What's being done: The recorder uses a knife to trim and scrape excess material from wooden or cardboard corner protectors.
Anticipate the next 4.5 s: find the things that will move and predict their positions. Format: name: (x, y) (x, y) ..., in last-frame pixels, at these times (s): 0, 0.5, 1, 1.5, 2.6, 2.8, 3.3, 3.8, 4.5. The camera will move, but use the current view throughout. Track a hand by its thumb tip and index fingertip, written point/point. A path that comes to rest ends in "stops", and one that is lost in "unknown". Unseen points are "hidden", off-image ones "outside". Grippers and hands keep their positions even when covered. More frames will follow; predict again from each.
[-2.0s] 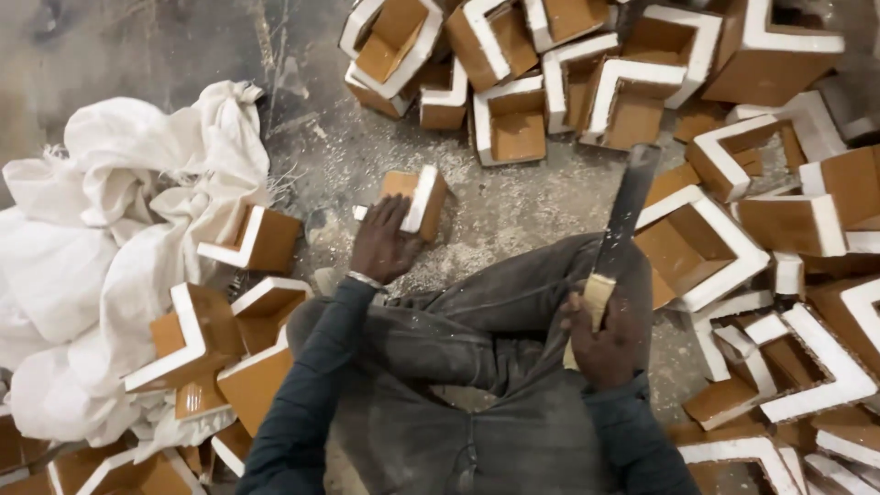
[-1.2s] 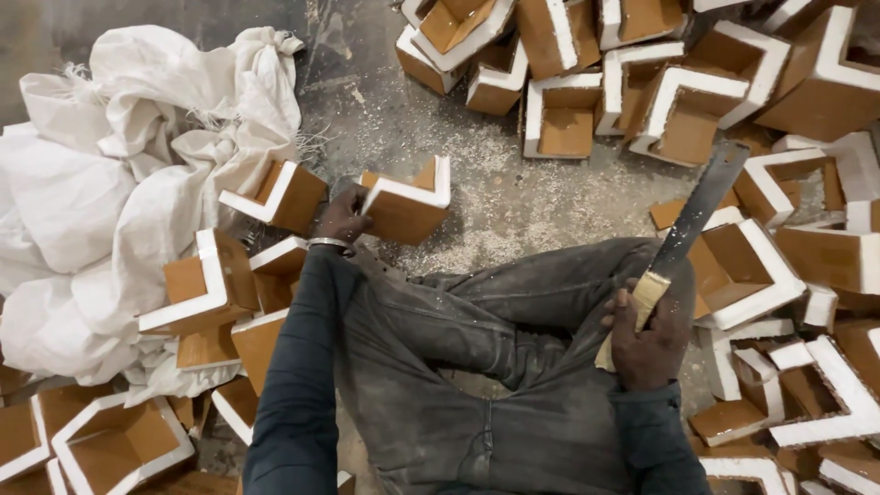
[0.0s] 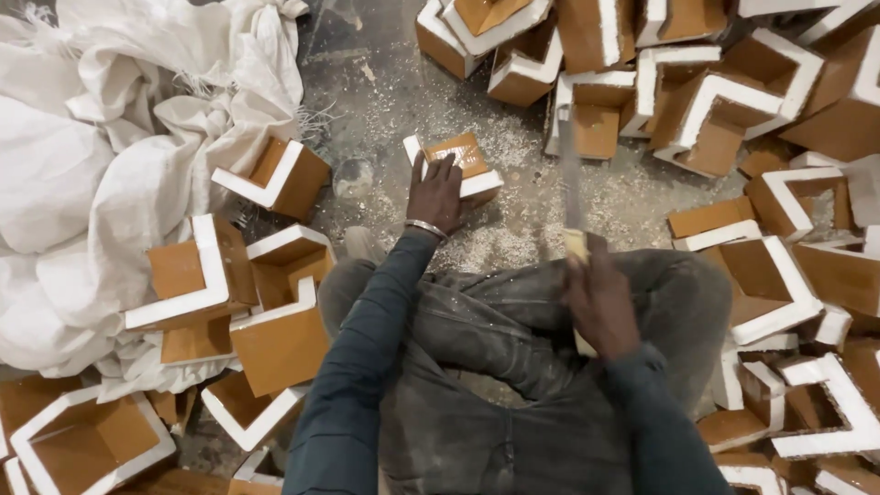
knife with pale handle: (572, 220) (496, 194) (498, 198) (511, 211) (509, 222) (496, 188) (498, 201) (497, 199) (501, 230)
left hand: (470, 196)/(456, 170) (480, 187)/(459, 180) (477, 192)/(462, 181) (479, 200)/(459, 150) (486, 192)/(475, 182) (492, 195)/(476, 186) (482, 203)/(475, 185) (486, 206)/(476, 182) (492, 200)/(471, 184)
right hand: (576, 259)/(571, 269) (506, 238)/(515, 213) (513, 241)/(521, 213) (522, 249)/(532, 222) (523, 259)/(528, 228) (504, 218)/(509, 204) (509, 239)/(516, 214) (502, 225)/(505, 213) (510, 262)/(518, 242)

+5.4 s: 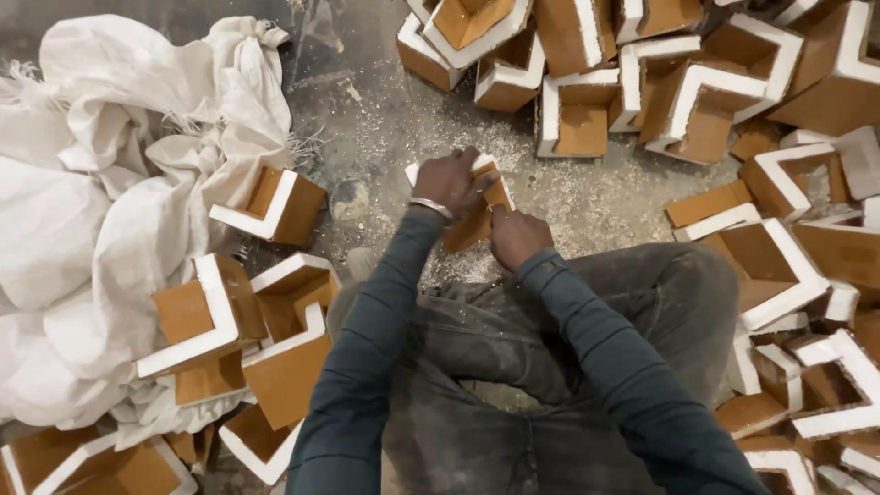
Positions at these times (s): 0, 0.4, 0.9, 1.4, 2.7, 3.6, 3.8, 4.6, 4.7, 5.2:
knife with pale handle: (491, 208) (490, 215) (488, 212) (490, 218) (506, 253) (509, 254) (494, 218) (495, 239) (495, 246) (494, 232)
foam-lined cardboard corner protector: (465, 199) (461, 195) (461, 196) (465, 195) (465, 184) (462, 186) (465, 182) (468, 211) (464, 224) (466, 216)
left hand: (499, 174)/(472, 161) (505, 162)/(471, 159) (504, 163)/(474, 163) (508, 160)/(476, 167) (487, 129)/(464, 136) (471, 127)/(450, 143) (472, 122)/(449, 140) (471, 143)/(450, 159) (470, 151)/(449, 176) (474, 271)/(474, 201)
right hand: (500, 225)/(504, 218) (501, 237)/(504, 231) (494, 232)/(499, 223) (493, 233)/(499, 227) (519, 288)/(521, 263) (519, 281)/(522, 258) (503, 247)/(506, 222) (503, 257)/(506, 243) (509, 265)/(510, 251) (509, 251)/(507, 248)

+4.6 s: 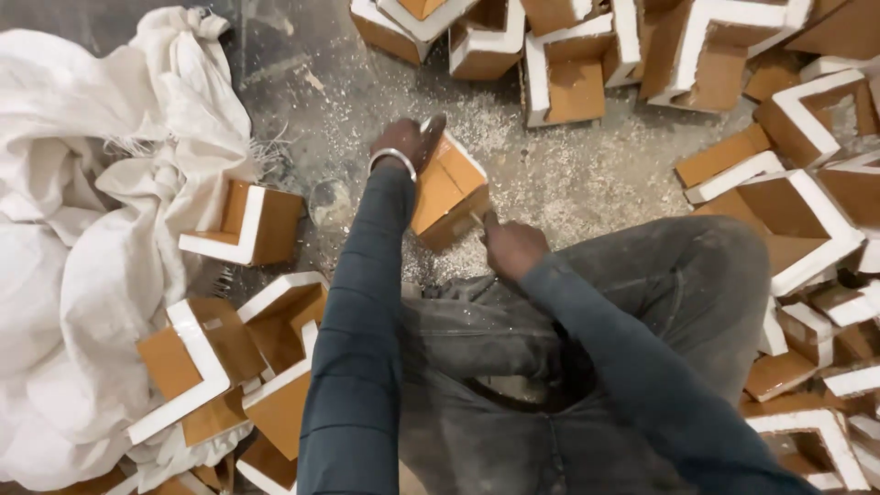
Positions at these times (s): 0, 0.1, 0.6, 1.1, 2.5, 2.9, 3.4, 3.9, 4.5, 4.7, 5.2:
knife with pale handle: (477, 219) (477, 227) (474, 215) (450, 216) (462, 246) (453, 224) (457, 225) (497, 249) (491, 147) stops
foam-lined cardboard corner protector: (445, 190) (443, 203) (443, 195) (422, 197) (419, 197) (419, 193) (406, 195) (382, 201) (381, 191) (379, 187) (366, 181)
foam and cardboard offcut strip: hidden hidden hidden hidden hidden hidden (452, 181) (452, 181) (484, 205) (495, 175) outside
left hand: (439, 116)/(419, 134) (439, 124)/(421, 154) (459, 256)/(448, 184) (435, 232)/(427, 186) (436, 233)/(420, 183) (440, 229)/(421, 175) (437, 226)/(413, 169) (422, 221)/(367, 171) (418, 206)/(361, 158) (415, 203)/(360, 160) (408, 195)/(349, 149)
right hand: (488, 237)/(490, 220) (495, 246)/(495, 230) (493, 233)/(491, 228) (462, 227)/(464, 223) (485, 263)/(487, 256) (464, 242)/(470, 235) (475, 248)/(479, 243) (508, 271)/(511, 249) (474, 208)/(498, 165) (505, 187)/(519, 152) outside

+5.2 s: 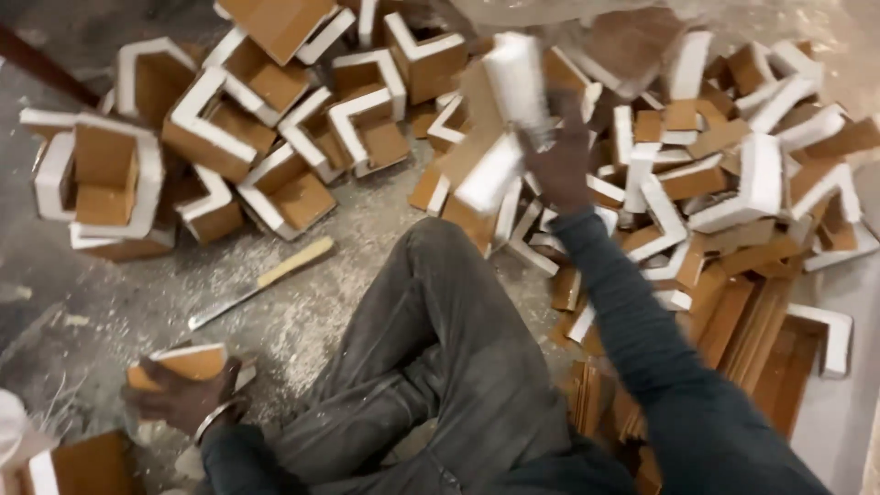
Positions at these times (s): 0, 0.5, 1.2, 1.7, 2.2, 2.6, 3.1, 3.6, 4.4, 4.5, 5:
knife with pale handle: (264, 282) (264, 282) (264, 282) (264, 282) (264, 282) (264, 282) (264, 282) (290, 271) (262, 285) (262, 285) (245, 325)
foam-lined cardboard corner protector: (186, 374) (252, 328) (304, 305) (334, 97) stops
foam-lined cardboard corner protector: (428, 58) (428, 58) (428, 58) (428, 58) (458, 54) (473, 88) (250, 275) (209, 304) (202, 337) (201, 335) (199, 343)
left hand: (235, 359)/(147, 360) (239, 353)/(187, 324) (227, 351)/(245, 303) (271, 327)/(260, 302) (291, 335)/(279, 313) (294, 341)/(277, 319) (169, 362)/(201, 317) (194, 359)/(193, 341) (223, 362)/(205, 351) stops
right hand: (514, 124)/(545, 86) (566, 168)/(585, 136) (348, 336)/(319, 315) (405, 115)/(406, 80) (480, 82)/(470, 51) (498, 145)/(487, 130) (315, 299)/(290, 281) (318, 283)/(316, 258) (308, 291)/(304, 273) (292, 300)/(298, 280) (285, 341)/(275, 323)

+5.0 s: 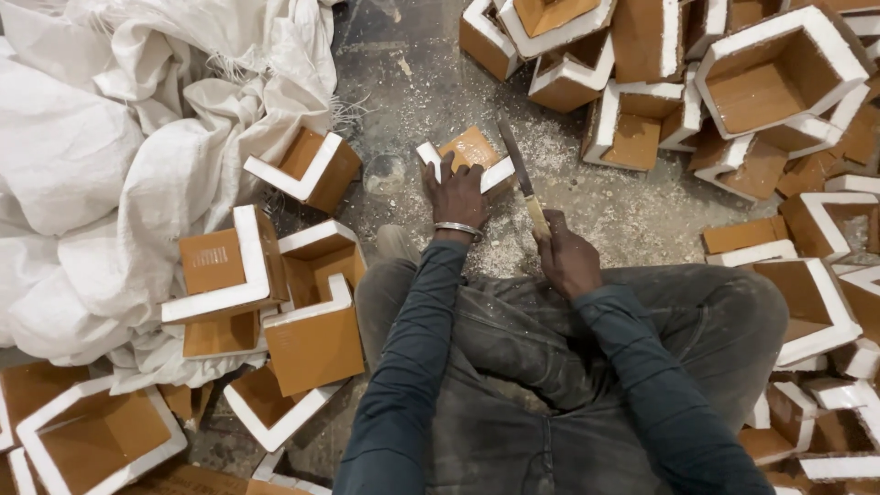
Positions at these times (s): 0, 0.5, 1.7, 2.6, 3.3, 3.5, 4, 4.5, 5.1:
knife with pale handle: (529, 193) (519, 199) (498, 188) (504, 196) (498, 190) (512, 221) (527, 252) (527, 251) (542, 288)
foam-lined cardboard corner protector: (466, 164) (469, 163) (469, 161) (476, 157) (478, 158) (489, 213) (498, 229) (513, 231) (511, 232)
left hand: (478, 196)/(480, 172) (474, 193)/(483, 172) (475, 182)/(474, 179) (489, 187)/(479, 178) (485, 198)/(478, 178) (494, 213)/(479, 193) (520, 206)/(487, 201) stops
right hand: (539, 233)/(544, 213) (531, 235)/(538, 212) (509, 224)/(516, 194) (517, 216)/(520, 205) (509, 221)/(514, 206) (523, 238)/(524, 231) (541, 278)/(548, 271) (537, 270)/(540, 262) (557, 318)/(560, 296)

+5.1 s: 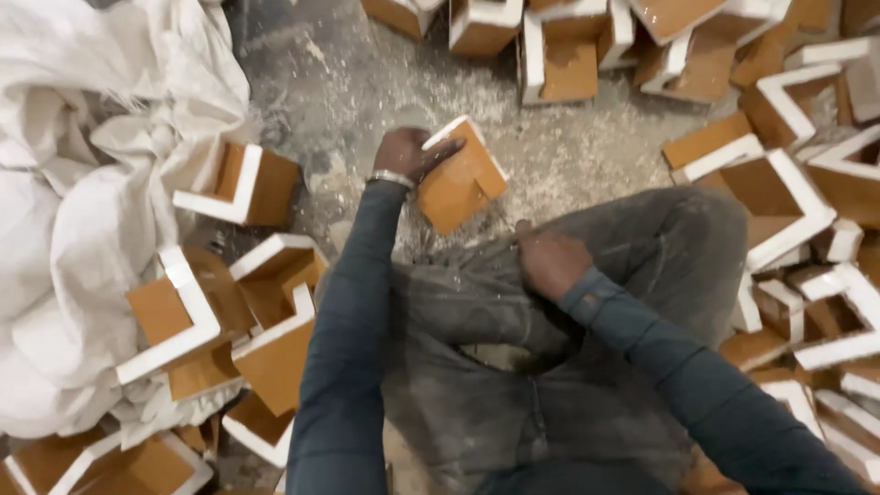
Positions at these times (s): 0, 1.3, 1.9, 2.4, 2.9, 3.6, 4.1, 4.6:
knife with pale handle: (506, 223) (475, 176) (487, 207) (489, 204) (491, 213) (488, 208) (496, 217) (523, 196)
foam-lined cardboard corner protector: (458, 175) (442, 150) (449, 155) (449, 150) (450, 153) (449, 151) (441, 150) (437, 142)
left hand: (464, 142)/(434, 149) (454, 94)/(421, 116) (458, 101)/(425, 121) (452, 96)/(420, 121) (452, 95)/(423, 120) (450, 100)/(420, 121) (436, 87)/(409, 107) (415, 87)/(406, 102)
right hand: (523, 248)/(523, 227) (491, 215)/(496, 199) (514, 238)/(512, 214) (511, 240)/(512, 216) (516, 240)/(515, 222) (505, 240)/(504, 225) (511, 245)/(512, 221) (542, 233)/(541, 197)

